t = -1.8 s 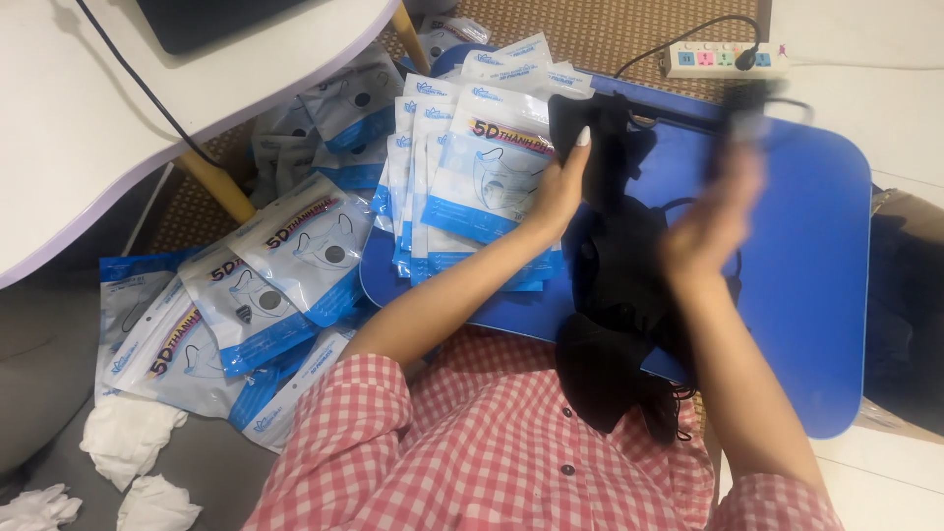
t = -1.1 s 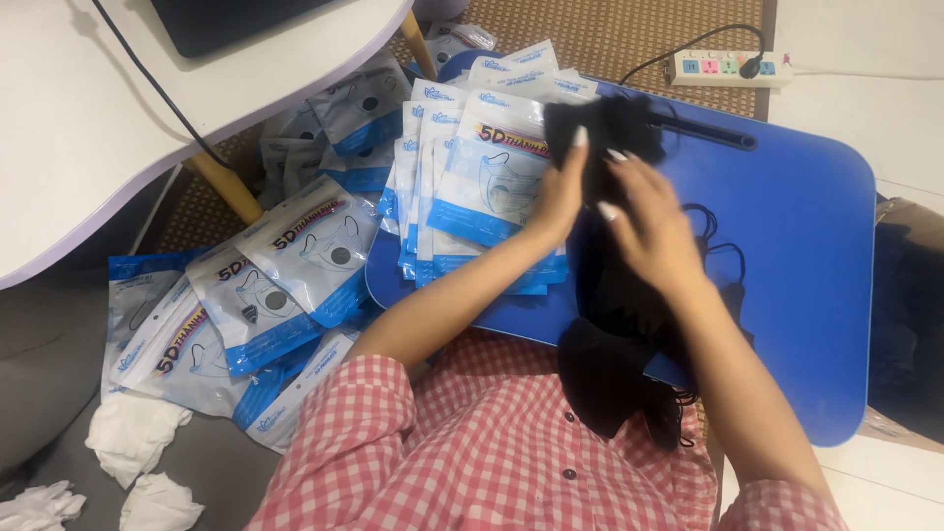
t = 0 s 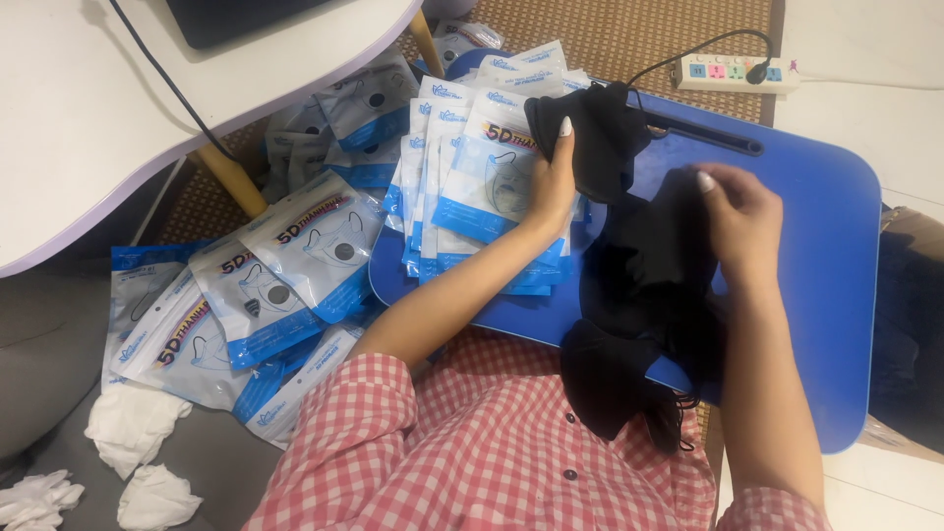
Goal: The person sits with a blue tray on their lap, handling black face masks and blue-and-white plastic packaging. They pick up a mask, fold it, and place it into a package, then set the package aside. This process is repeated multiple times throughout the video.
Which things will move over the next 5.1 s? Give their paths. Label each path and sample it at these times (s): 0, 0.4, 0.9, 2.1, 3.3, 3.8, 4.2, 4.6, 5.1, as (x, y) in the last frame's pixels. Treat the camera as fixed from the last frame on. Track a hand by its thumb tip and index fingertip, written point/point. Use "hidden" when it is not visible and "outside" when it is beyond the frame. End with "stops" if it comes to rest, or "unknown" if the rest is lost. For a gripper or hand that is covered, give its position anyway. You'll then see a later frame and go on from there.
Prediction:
stack of black face masks: (596, 137) (596, 138) (599, 140) (596, 141) (593, 137) (591, 138) (625, 152) stops
black face mask: (671, 224) (671, 224) (684, 202) (658, 182) (649, 184) (655, 187) (719, 147) (663, 155) (714, 147)
left hand: (567, 126)/(577, 138) (569, 125)/(572, 138) (569, 126)/(585, 141) (571, 122)/(569, 139) (568, 119)/(566, 135) (565, 122)/(562, 140) (612, 143)/(599, 181) (647, 152)/(644, 156) (628, 145)/(629, 155)
right hand: (701, 181)/(696, 170) (701, 174)/(699, 177) (717, 173)/(730, 146) (650, 203)/(676, 143) (654, 204)/(664, 153) (658, 202)/(668, 196) (728, 181)/(727, 163) (634, 200)/(642, 154) (717, 176)/(738, 133)

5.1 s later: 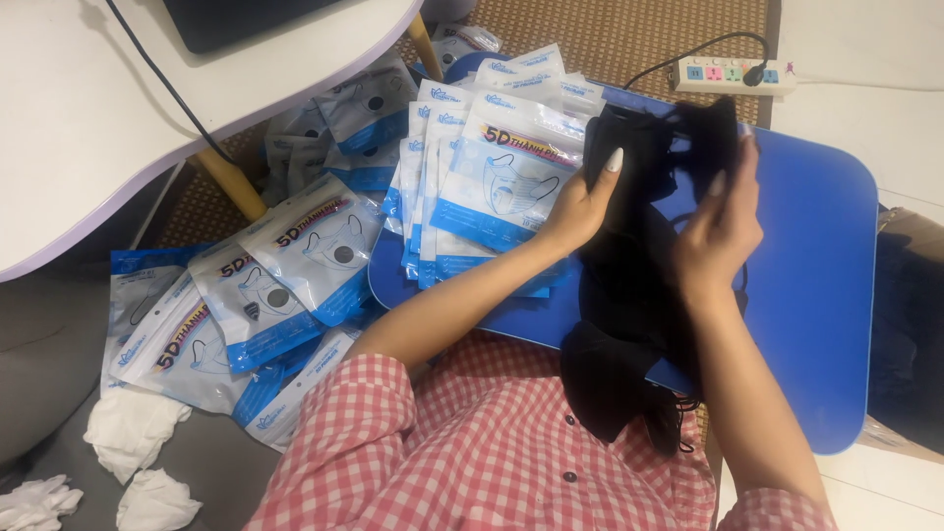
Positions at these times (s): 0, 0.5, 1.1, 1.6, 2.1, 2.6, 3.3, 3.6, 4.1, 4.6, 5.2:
stack of black face masks: (627, 159) (624, 154) (596, 136) (598, 138) (609, 149) (601, 142) (625, 154) (622, 154) (648, 173) (651, 185) (611, 141)
black face mask: (711, 148) (639, 166) hidden hidden hidden hidden hidden hidden hidden hidden hidden
black face mask: hidden hidden (636, 235) (666, 215) (711, 172) (766, 161) (649, 172) (640, 172) hidden hidden hidden
left hand: (626, 146)/(627, 156) (618, 141)/(615, 157) (571, 128)/(573, 139) (580, 131)/(575, 152) (597, 144)/(599, 179) (587, 138)/(591, 166) (624, 147)/(617, 155) (597, 121)/(601, 126) (630, 149)/(622, 181) (619, 147)/(641, 143) (593, 134)/(591, 176)
right hand: (714, 176)/(734, 134) (637, 203)/(643, 160) (619, 234)/(627, 196) (696, 182)/(706, 176) (744, 170)/(766, 140) (783, 166)/(825, 153) (617, 207)/(626, 173) (628, 191)/(623, 217) (613, 208)/(600, 219) (604, 219)/(600, 224) (718, 172)/(725, 167)

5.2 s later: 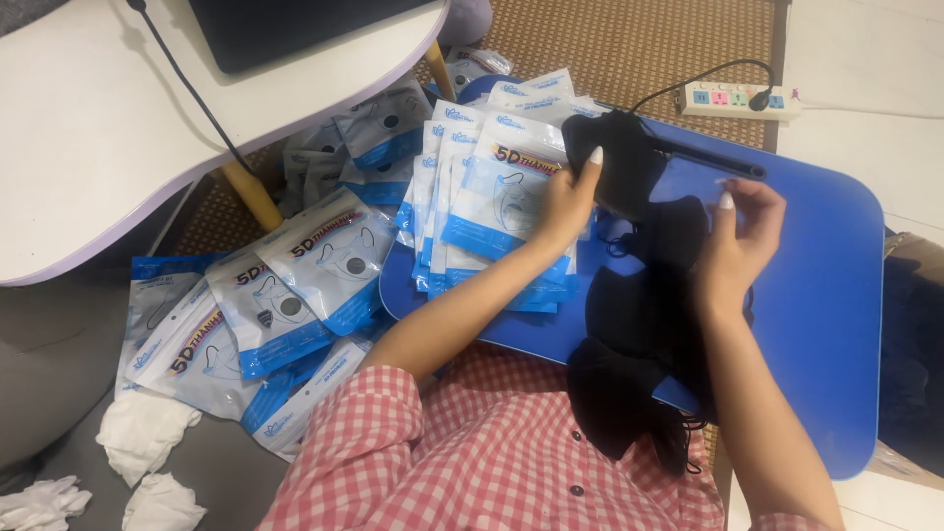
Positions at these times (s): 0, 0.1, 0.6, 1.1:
stack of black face masks: (618, 162) (619, 161) (642, 173) (643, 177)
black face mask: (676, 236) (674, 236) (660, 195) (660, 194)
left hand: (601, 156)/(599, 195) (604, 156)/(601, 190) (643, 183)/(652, 180) (640, 189)/(648, 176)
right hand: (723, 195)/(730, 190) (700, 205)/(699, 189) (632, 221)/(661, 171) (671, 209)/(684, 167)

